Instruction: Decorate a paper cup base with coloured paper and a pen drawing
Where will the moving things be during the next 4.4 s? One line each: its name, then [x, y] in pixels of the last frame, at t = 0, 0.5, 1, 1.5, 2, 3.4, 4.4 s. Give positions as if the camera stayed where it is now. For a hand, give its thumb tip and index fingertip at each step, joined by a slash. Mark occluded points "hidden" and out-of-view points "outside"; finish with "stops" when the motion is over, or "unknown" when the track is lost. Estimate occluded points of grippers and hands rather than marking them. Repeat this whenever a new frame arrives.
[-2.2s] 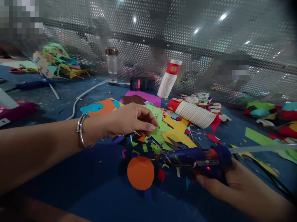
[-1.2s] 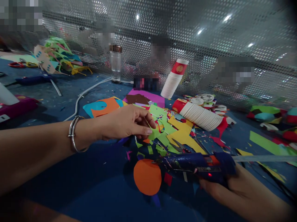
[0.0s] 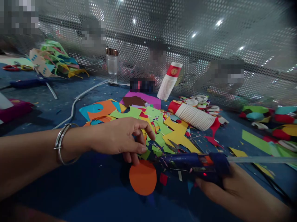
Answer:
blue hot glue gun: [199, 165] [205, 162] [202, 165] [202, 165] [205, 164] [204, 175] [207, 178]
small green paper strip: [145, 154] [148, 156] [149, 160] stops
left hand: [151, 150]/[154, 141] [150, 155]/[151, 144] [152, 160]/[154, 150] [149, 161]/[157, 150] [153, 151]/[155, 142] [147, 142]/[152, 121] [145, 132]/[147, 120]
right hand: [198, 176]/[192, 183] [203, 172]/[195, 173] [199, 181]/[193, 174] [198, 177]/[192, 170] [200, 178]/[192, 170] [205, 188]/[199, 191] [208, 189]/[203, 196]

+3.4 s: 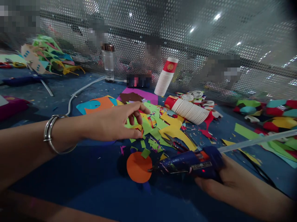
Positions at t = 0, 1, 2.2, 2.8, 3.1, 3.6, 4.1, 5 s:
blue hot glue gun: [196, 163] [198, 165] [200, 163] [207, 157] [208, 157] [208, 155] [207, 151] [209, 146]
small green paper strip: hidden hidden hidden hidden [152, 133] [153, 141] [151, 155] [151, 172]
left hand: [143, 135]/[148, 115] [141, 126]/[144, 114] [147, 136]/[152, 137] [151, 141]/[152, 143] [151, 132]/[150, 132] [153, 143]/[152, 139] [152, 155]/[157, 149] [155, 168]/[168, 146]
right hand: [196, 174]/[192, 177] [199, 175]/[195, 181] [201, 177]/[198, 183] [202, 171]/[191, 164] [202, 169]/[194, 166] [203, 168]/[196, 167] [200, 163]/[197, 160] [200, 159]/[196, 155]

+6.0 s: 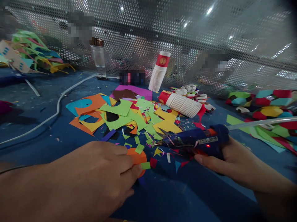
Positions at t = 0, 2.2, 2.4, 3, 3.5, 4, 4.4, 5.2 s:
blue hot glue gun: [200, 139] [197, 142] [195, 141] [196, 141] [195, 142] [196, 143] [187, 145] [170, 151]
small green paper strip: hidden hidden hidden hidden [138, 139] [137, 131] [125, 144] [115, 156]
left hand: [129, 179]/[139, 180] [136, 142]/[138, 138] [136, 141]/[136, 140] [136, 140]/[135, 137] [136, 138]/[136, 137] [138, 128]/[135, 128] [126, 144]/[126, 137] [117, 158]/[113, 154]
right hand: [194, 153]/[193, 155] [192, 152]/[188, 148] [190, 153]/[184, 149] [191, 154]/[185, 149] [188, 153]/[188, 154] [189, 155]/[191, 158] [181, 155]/[178, 152] [167, 161]/[166, 168]

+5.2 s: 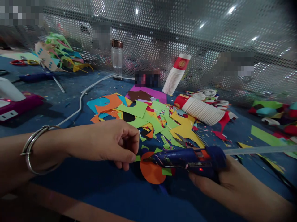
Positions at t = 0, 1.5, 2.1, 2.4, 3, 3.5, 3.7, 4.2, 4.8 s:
blue hot glue gun: [193, 160] [195, 162] [195, 161] [195, 160] [197, 160] [204, 159] [214, 156] [226, 142] [234, 142]
small green paper strip: [137, 158] [138, 158] [139, 158] [141, 158] [144, 158] [143, 158] stops
left hand: [138, 160]/[133, 156] [140, 160]/[134, 157] [139, 160]/[135, 156] [141, 162]/[137, 157] [145, 161]/[140, 156] [153, 162]/[141, 150] [153, 154]/[142, 142] [153, 133]/[153, 133] [164, 142]/[167, 140]
right hand: [191, 171]/[188, 178] [195, 172]/[193, 182] [193, 171]/[192, 180] [180, 163]/[176, 164] [197, 170]/[192, 178] [201, 170]/[194, 175] [204, 168]/[199, 175] [211, 156]/[204, 157] [212, 154]/[210, 159]

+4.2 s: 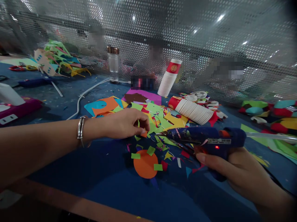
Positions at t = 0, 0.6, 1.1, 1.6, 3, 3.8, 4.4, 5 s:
blue hot glue gun: [208, 138] [215, 137] [213, 138] [215, 138] [190, 155] stops
small green paper strip: hidden hidden [158, 141] [157, 132] [137, 163] [136, 164] hidden hidden
left hand: [147, 133]/[147, 133] [157, 141]/[160, 139] [154, 140]/[156, 137] [155, 131]/[155, 130] [135, 166]/[136, 167] [132, 166]/[138, 164] [136, 156]/[142, 160] [145, 157]/[141, 162]
right hand: [196, 150]/[191, 152] [197, 149]/[196, 154] [197, 150]/[194, 154] [199, 152]/[200, 156] [189, 168]/[185, 173] [190, 167]/[189, 178] [192, 168]/[195, 178] [191, 168]/[193, 178]

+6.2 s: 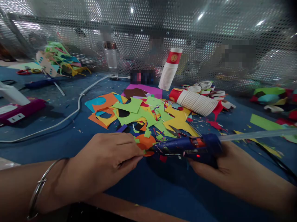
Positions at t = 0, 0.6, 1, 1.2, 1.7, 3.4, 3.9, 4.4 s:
blue hot glue gun: [191, 147] [191, 147] [192, 148] [192, 148] [200, 145] hidden [235, 124] [234, 129]
orange paper circle: [146, 144] [146, 144] [146, 144] [146, 144] [146, 144] [146, 144] [145, 145] [148, 132]
small green paper strip: [148, 133] [148, 133] [148, 133] [148, 133] [148, 133] [148, 133] [147, 133] [150, 118]
small green paper strip: hidden hidden hidden hidden hidden [156, 144] [156, 144] [162, 131]
small green paper strip: [137, 141] [137, 141] [137, 141] [137, 141] [137, 141] [137, 141] [135, 142] [135, 128]
small green paper strip: [144, 152] [144, 152] [144, 152] [144, 152] [145, 152] [143, 154] [144, 154] [146, 142]
left hand: [141, 153]/[143, 157] [143, 155]/[136, 164] [143, 158]/[138, 165] [142, 157]/[142, 161] [143, 157]/[140, 162] [136, 134]/[143, 116] [143, 161]/[155, 117] [142, 142]/[154, 96]
right hand: [191, 158]/[195, 170] [190, 157]/[191, 168] [189, 159]/[193, 170] [190, 158]/[194, 170] [192, 155]/[190, 161] unknown

